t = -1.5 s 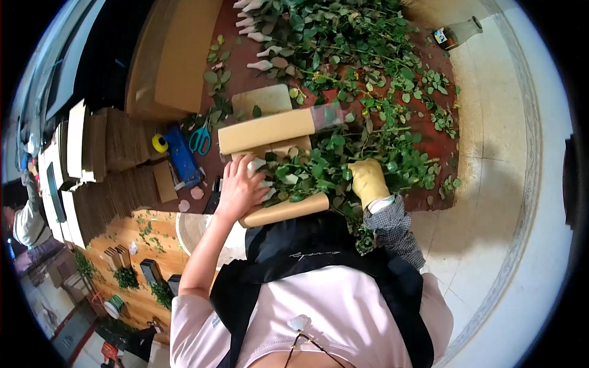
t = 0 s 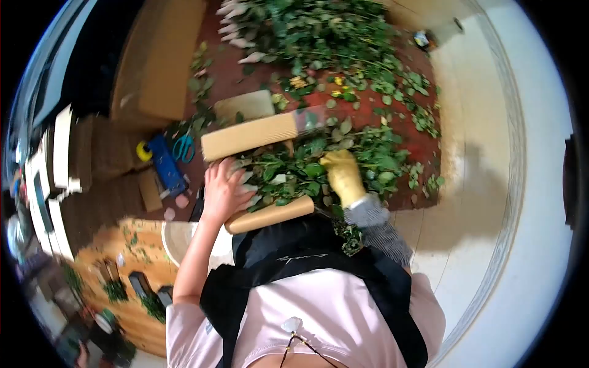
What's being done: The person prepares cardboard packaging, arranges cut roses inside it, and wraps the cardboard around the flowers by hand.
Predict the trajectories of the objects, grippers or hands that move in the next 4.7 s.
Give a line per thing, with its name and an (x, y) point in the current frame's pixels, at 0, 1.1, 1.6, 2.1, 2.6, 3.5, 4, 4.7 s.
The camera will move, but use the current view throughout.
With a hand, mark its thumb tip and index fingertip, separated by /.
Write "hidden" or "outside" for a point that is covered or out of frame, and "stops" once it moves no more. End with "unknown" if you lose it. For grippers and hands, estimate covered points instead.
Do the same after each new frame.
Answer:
long-stemmed pink rose: (318, 163) (305, 158) stops
long-stemmed pink rose: (325, 61) (326, 81) (307, 88) stops
long-stemmed pink rose: hidden (312, 52) (312, 52) (316, 50) (314, 156) (299, 154) stops
white mesh bud sleeve: hidden hidden hidden hidden (244, 187) (244, 187) (244, 187) (196, 186)
white mesh bud sleeve: hidden (242, 41) (242, 41) (243, 40) (229, 163) (234, 160) stops
white mesh bud sleeve: (252, 58) (253, 79) (233, 88) stops
left hand: (250, 192)/(242, 170) (250, 194)/(240, 170) (251, 193)/(241, 170) (250, 194)/(239, 170) (249, 192)/(240, 172) (198, 201)/(202, 199) (230, 201)/(225, 205) (186, 193)/(191, 195)
right hand: (330, 164)/(325, 159) (322, 80)/(319, 71) (288, 80)/(294, 78) (319, 55)/(314, 48) (327, 164)/(320, 155) (307, 186)/(298, 162) (265, 195)/(267, 192) (264, 188)/(264, 180)

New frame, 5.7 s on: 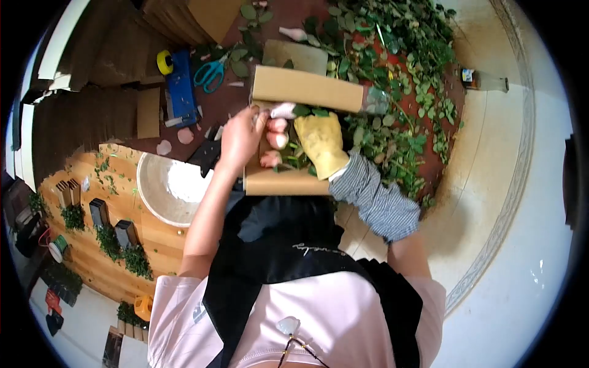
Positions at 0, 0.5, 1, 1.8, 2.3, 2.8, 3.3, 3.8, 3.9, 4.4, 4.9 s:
white mesh bud sleeve: (254, 153) (245, 167) hidden hidden hidden hidden hidden hidden hidden hidden hidden
white mesh bud sleeve: (266, 119) (250, 141) hidden hidden hidden hidden hidden hidden hidden hidden hidden
white mesh bud sleeve: (283, 110) (283, 110) (205, 165) hidden hidden hidden hidden hidden hidden hidden hidden
left hand: (267, 116)/(259, 117) (260, 137)/(253, 136) (196, 164)/(189, 162) (268, 158)/(259, 137) (270, 163)/(272, 148) (271, 164)/(270, 151) (277, 124)/(267, 109) (274, 126)/(265, 112) stops
right hand: (305, 127)/(307, 130) (305, 125)/(306, 130) (305, 122)/(313, 122) (289, 149)/(292, 142) (292, 137)/(297, 139) (292, 130)/(300, 125) (297, 134)/(299, 119) (287, 126)/(286, 112) (287, 127)/(287, 110) (327, 210)/(321, 197) (324, 207)/(326, 196)

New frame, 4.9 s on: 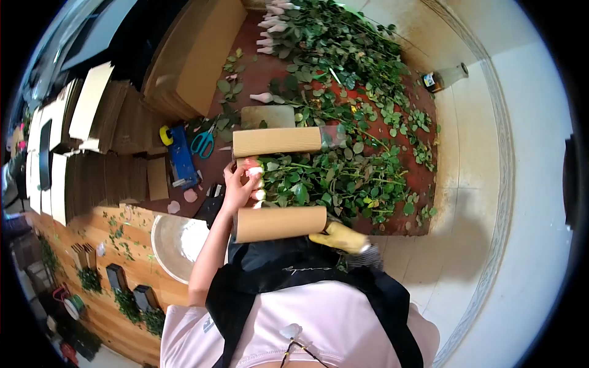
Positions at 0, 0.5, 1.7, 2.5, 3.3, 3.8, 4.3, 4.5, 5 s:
corrugated cardboard wrapping sheet: (279, 189) (272, 188) (275, 175) stops
small cardboard divider: (157, 178) (157, 178) (258, 183) (260, 177) (261, 164) stops
long-stemmed pink rose: (334, 108) (334, 108) (334, 108) (334, 108) (346, 196) (334, 195) (337, 189) (336, 193) (337, 197)
bunch of leafy roses: hidden hidden hidden (329, 65) (329, 65) (329, 65) (320, 63) (320, 66) (320, 80)
white mesh bud sleeve: (262, 98) (262, 98) (262, 98) (262, 98) (259, 199) hidden hidden hidden hidden
left hand: (257, 176)/(250, 167) (200, 184)/(201, 181) (246, 184)/(245, 191) (273, 224)/(270, 198) (264, 186)/(270, 184) (274, 217)/(272, 193) (271, 213)/(272, 193) stops
right hand: (316, 237)/(317, 228) (276, 187)/(264, 159) (276, 185)/(270, 171) (329, 117)/(327, 98) (343, 196)/(340, 190) (354, 73)/(357, 55) (328, 58)/(327, 52) (325, 61)/(324, 55) (326, 78)/(323, 76)

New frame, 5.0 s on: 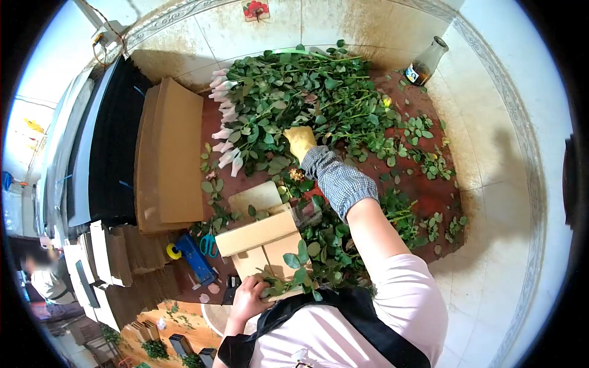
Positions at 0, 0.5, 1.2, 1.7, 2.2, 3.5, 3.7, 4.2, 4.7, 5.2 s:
bunch of leafy roses: (298, 135) (290, 125) (298, 168) stops
long-stemmed pink rose: hidden hidden (307, 143) (295, 143) (319, 246) (331, 257) (329, 249) (324, 254) stops
long-stemmed pink rose: hidden hidden hidden hidden hidden hidden hidden (285, 149) (273, 126) (296, 144)
white mesh bud sleeve: hidden hidden hidden (208, 157) (237, 283) (246, 275) (251, 261) (259, 280) stops
left hand: (272, 301)/(268, 287) (271, 300)/(267, 287) (271, 300)/(267, 287) (270, 299)/(266, 286) (266, 293)/(264, 284) (260, 284)/(259, 276) (262, 287)/(263, 280) (264, 285)/(254, 265) stops
right hand: (295, 140)/(292, 139) (293, 123)/(288, 105) (300, 145)/(299, 142) (294, 148)/(290, 144) (340, 237)/(318, 229) (333, 253)/(325, 250) (330, 252)/(326, 251) (293, 181)/(286, 164) (279, 119)/(278, 115) (289, 159)/(283, 149)

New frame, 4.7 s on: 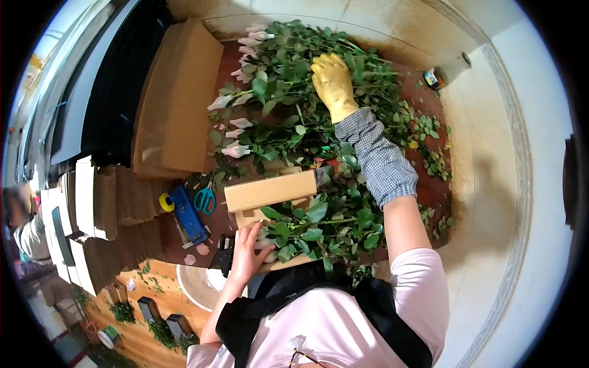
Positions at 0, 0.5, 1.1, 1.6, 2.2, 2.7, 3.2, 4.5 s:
long-stemmed pink rose: (308, 85) (321, 109) (355, 103) (354, 76) stops
long-stemmed pink rose: hidden hidden (309, 154) (309, 154) (350, 112) (340, 205) (331, 209) (331, 209)
right hand: (316, 80)/(316, 76) (312, 123)/(308, 111) (358, 117)/(353, 103) (310, 125)/(306, 109) (355, 110)/(354, 105) (342, 206)/(341, 208) (340, 188)/(332, 169) (381, 126)/(374, 117)

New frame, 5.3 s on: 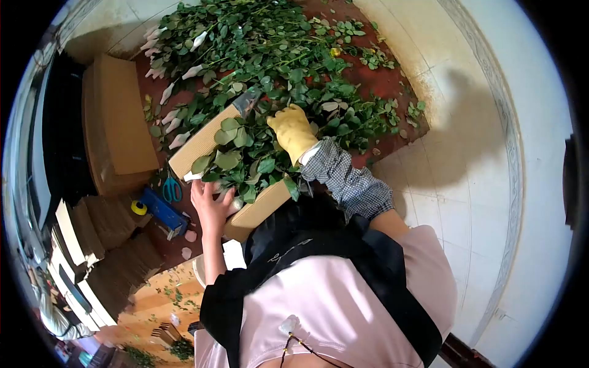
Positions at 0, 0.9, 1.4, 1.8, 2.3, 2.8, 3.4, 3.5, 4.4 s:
long-stemmed pink rose: (276, 131) (235, 36) hidden hidden hidden hidden hidden hidden hidden
long-stemmed pink rose: (245, 102) (245, 102) (230, 63) outside (251, 18) stops
long-stemmed pink rose: hidden (223, 85) (223, 85) (223, 85) (229, 63) (262, 63) (274, 125) (259, 133) (259, 133)
white mesh bud sleeve: (234, 206) (234, 206) (234, 206) (234, 206) (234, 206) (234, 206) (234, 206) (234, 206) (218, 209)
left hand: (231, 192)/(213, 180) (232, 194)/(214, 181) (231, 195)/(215, 182) (231, 193)/(215, 187) (231, 195)/(214, 179) (231, 192)/(213, 178) (223, 200)/(209, 188) (208, 209)/(200, 202) (220, 199)/(216, 204)
right hand: (277, 126)/(273, 124) (256, 22)/(246, 12) (227, 57)/(219, 56) (264, 7)/outside (242, 60)/(240, 61) (323, 51)/(316, 40) (303, 125)/(294, 110) (289, 130)/(273, 113) (243, 186)/(247, 183)

